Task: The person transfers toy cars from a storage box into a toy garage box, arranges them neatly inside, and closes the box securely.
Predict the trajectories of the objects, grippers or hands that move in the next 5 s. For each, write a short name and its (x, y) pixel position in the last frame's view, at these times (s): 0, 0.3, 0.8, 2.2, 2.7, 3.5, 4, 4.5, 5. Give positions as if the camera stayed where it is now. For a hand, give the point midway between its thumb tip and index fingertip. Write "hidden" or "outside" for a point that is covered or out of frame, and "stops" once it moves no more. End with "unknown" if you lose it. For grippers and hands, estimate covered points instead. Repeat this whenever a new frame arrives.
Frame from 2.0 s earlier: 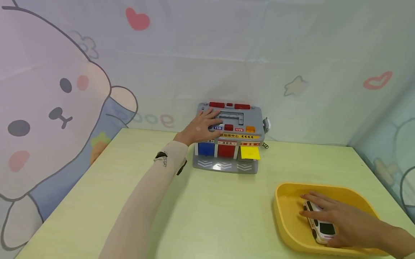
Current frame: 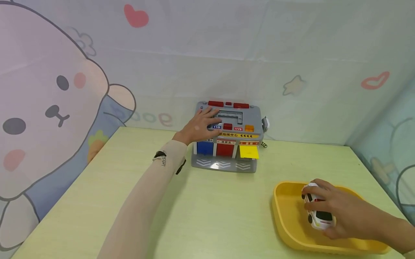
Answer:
white toy ambulance: (318, 207) (315, 201) (296, 194) (251, 191) (247, 187) (245, 178) (246, 173) (244, 170) (243, 167)
right hand: (303, 215) (301, 210) (284, 203) (242, 199) (240, 194) (238, 184) (238, 179) (237, 176) (237, 172)

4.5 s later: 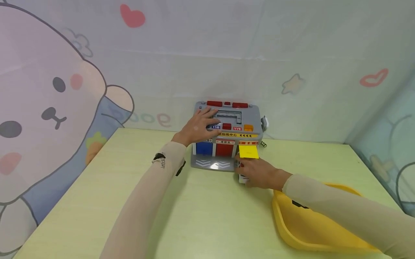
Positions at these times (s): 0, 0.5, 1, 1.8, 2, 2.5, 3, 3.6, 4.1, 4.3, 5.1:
right hand: (237, 176) (237, 172) (238, 168) (242, 164) (241, 163) (241, 165) (239, 168) (240, 169) (241, 169) (240, 168) (233, 172)

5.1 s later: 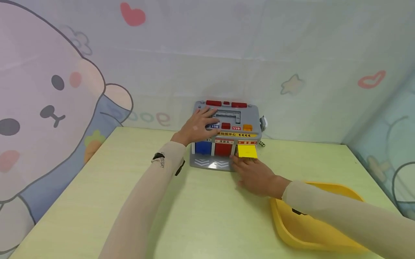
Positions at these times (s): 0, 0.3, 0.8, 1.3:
right hand: (232, 172) (223, 174) (227, 171) unknown

